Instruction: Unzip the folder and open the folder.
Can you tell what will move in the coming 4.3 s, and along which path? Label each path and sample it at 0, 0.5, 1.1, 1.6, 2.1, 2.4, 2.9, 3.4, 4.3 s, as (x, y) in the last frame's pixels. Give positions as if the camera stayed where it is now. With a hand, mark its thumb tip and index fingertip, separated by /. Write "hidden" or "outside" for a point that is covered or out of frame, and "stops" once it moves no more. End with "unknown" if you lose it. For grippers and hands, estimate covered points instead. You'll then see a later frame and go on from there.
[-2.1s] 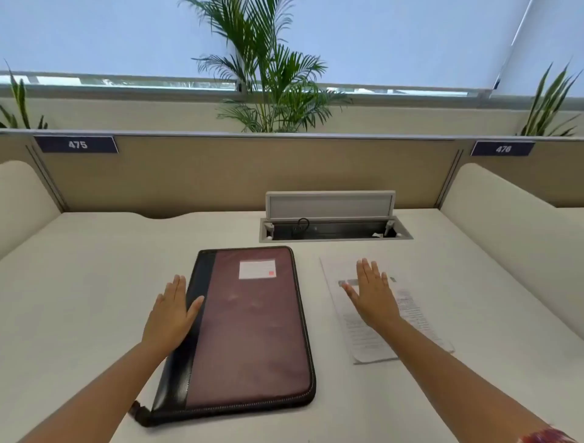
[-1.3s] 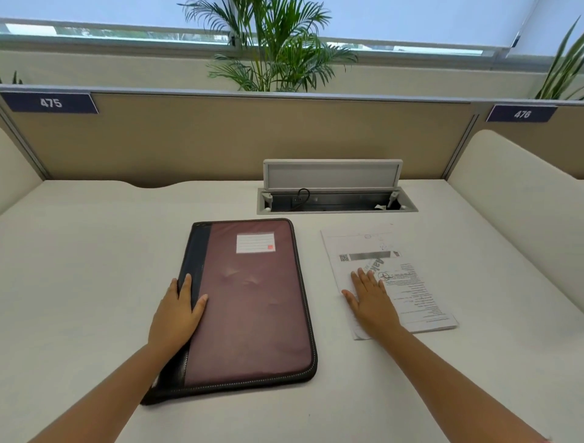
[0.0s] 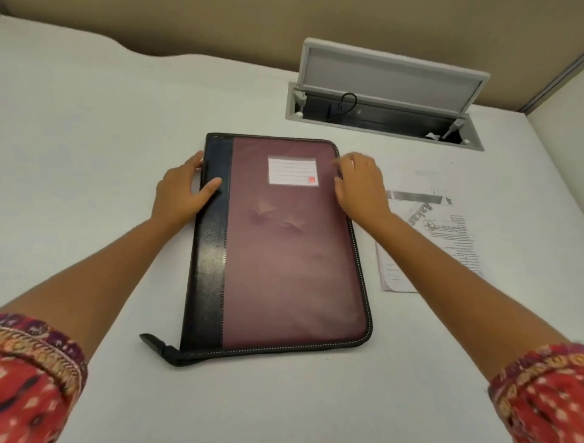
maroon zip folder with clear sleeves: (276, 239) (264, 220) (260, 215) (260, 220) (260, 221) (260, 224) (266, 212) (272, 211) (277, 221)
left hand: (220, 176)/(204, 151) (218, 177)/(204, 155) (217, 178)/(204, 155) (221, 179)/(215, 155) (215, 178)/(216, 159) (216, 178)/(218, 159) (227, 137)/(222, 133) (232, 143)/(223, 139) (229, 144)/(220, 138)
right hand: (343, 179)/(340, 166) (221, 137)/(228, 127) (195, 132)/(204, 144) (218, 132)/(225, 138) (233, 130)/(240, 123) (241, 136)/(247, 135) (243, 136)/(235, 137) (244, 140)/(243, 141) (316, 145)/(314, 146)

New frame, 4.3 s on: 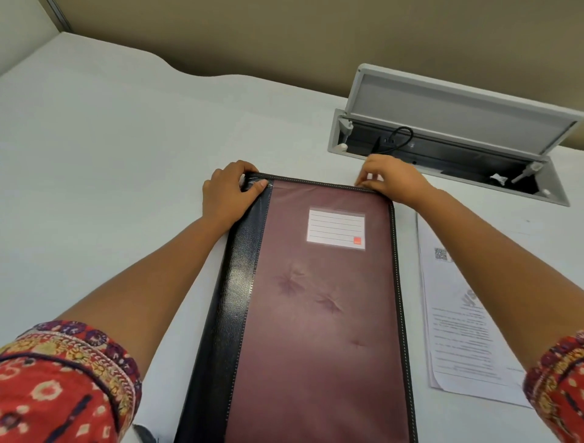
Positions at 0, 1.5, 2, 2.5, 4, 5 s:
maroon zip folder with clear sleeves: (308, 303) (311, 324) (325, 298) (332, 311) (351, 312) (237, 287)
left hand: (263, 179)/(254, 171) outside/(330, 378) (321, 431)/(343, 344) (326, 429)/(352, 342) outside/(304, 336) (95, 386)/(120, 415)
right hand: (360, 185)/(358, 185) (409, 252)/(404, 254) (428, 313)/(420, 312) (430, 423)/(427, 434) outside/(243, 428) (337, 382)/(337, 346)

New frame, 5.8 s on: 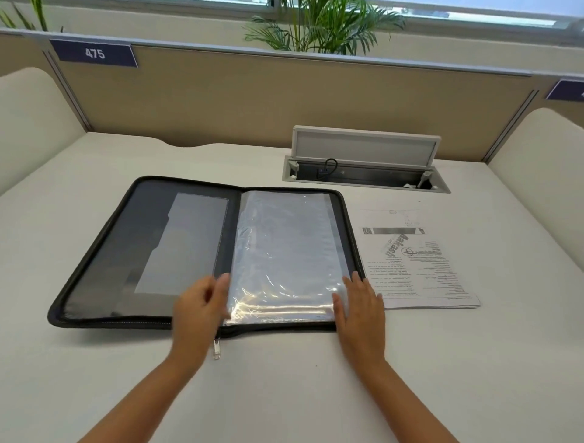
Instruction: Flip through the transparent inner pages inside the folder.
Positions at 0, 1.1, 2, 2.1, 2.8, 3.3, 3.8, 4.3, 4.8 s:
left hand: (224, 275)/(220, 305) (266, 263)/(277, 256) (208, 262)/(194, 232) (263, 274)/(264, 245) (303, 281)/(290, 257) (180, 267)/(184, 255) (114, 278)/(104, 269) (315, 292)/(301, 258) (304, 290)/(294, 270)

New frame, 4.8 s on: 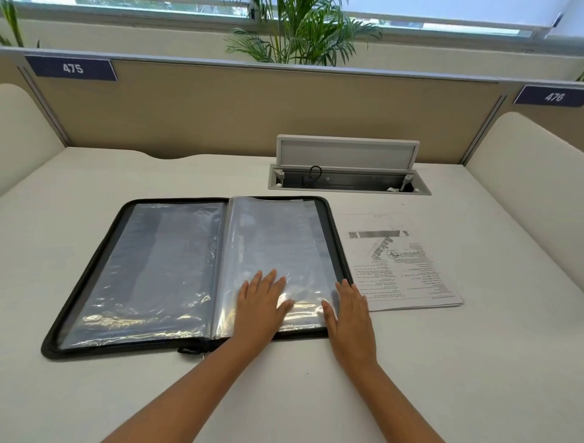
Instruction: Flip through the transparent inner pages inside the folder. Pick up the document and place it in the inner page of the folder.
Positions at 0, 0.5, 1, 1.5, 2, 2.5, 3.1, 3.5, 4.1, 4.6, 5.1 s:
maroon zip folder with clear sleeves: (219, 265) (219, 265) (219, 268) (203, 276) stops
printed paper document: (391, 257) (391, 257) (391, 257) (391, 257) (391, 257) (391, 257) (391, 257) (388, 260) (395, 261) (410, 250) (412, 252)
left hand: (292, 298)/(283, 278) (226, 269)/(242, 269) (111, 314)/(124, 303) (95, 320)/(92, 322) (73, 333)/(69, 322) (122, 315)/(112, 304) (354, 312)/(353, 284) (356, 329)/(354, 297) (350, 331)/(349, 321) (337, 275)/(333, 264) (354, 237)/(364, 232)
right hand: (327, 303)/(338, 280) (327, 303)/(335, 282) (323, 304)/(332, 284) (321, 304)/(324, 291) (324, 307)/(323, 300) (342, 320)/(333, 304) (437, 281)/(460, 272) (435, 275)/(457, 278) (450, 295)/(437, 289) (456, 303)/(452, 293) (456, 294)/(447, 282)

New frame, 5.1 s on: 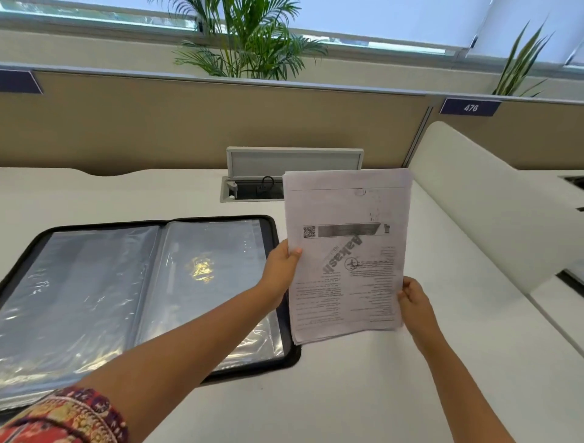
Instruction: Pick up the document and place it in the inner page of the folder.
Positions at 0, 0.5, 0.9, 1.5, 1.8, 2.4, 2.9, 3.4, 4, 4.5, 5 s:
maroon zip folder with clear sleeves: (149, 300) (149, 300) (149, 300) (149, 300) (149, 300) (182, 307) (206, 310) (206, 311) (210, 315) (207, 318) (207, 318)
printed paper document: (347, 256) (368, 245) (377, 249) (367, 240) (369, 247) (358, 233) (343, 240) (339, 230) (336, 201) (330, 202) (318, 173)
left hand: (300, 245)/(309, 240) (319, 247)/(321, 241) (322, 252)/(319, 247) (290, 275)/(284, 247) (192, 280)/(187, 255) (234, 305)/(227, 276) (255, 296)/(247, 278) (235, 255)/(231, 242) (241, 247)/(231, 229) (237, 238)/(232, 233) (260, 235)/(257, 234)
right hand: (399, 290)/(390, 279) (399, 267)/(403, 266) (407, 273)/(409, 273) (402, 290)/(397, 283) (408, 297)/(402, 289) (386, 285)/(382, 275) (377, 289)/(372, 279) (370, 280)/(368, 270) (364, 259)/(364, 248) (362, 263)/(359, 254) (345, 230)/(345, 219)

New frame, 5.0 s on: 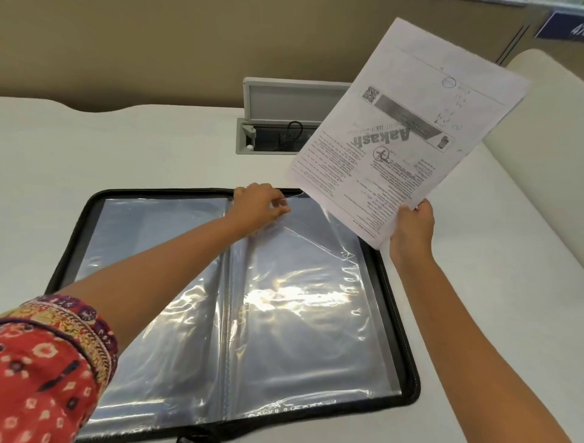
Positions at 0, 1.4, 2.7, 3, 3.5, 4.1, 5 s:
printed paper document: (400, 135) (299, 101) (304, 151) (296, 118) (296, 115) (324, 111) (312, 100)
left hand: (290, 204)/(284, 201) (302, 216)/(304, 216) (258, 203)/(259, 206) (243, 199)/(242, 198) (260, 202)/(258, 192) (302, 210)/(293, 203) (313, 202)/(314, 200)
right hand: (401, 205)/(402, 191) (342, 161)/(338, 152) (342, 183)/(339, 178) (341, 159)/(336, 147) (337, 151)/(334, 144) (341, 167)/(334, 159) (338, 163)/(336, 153)

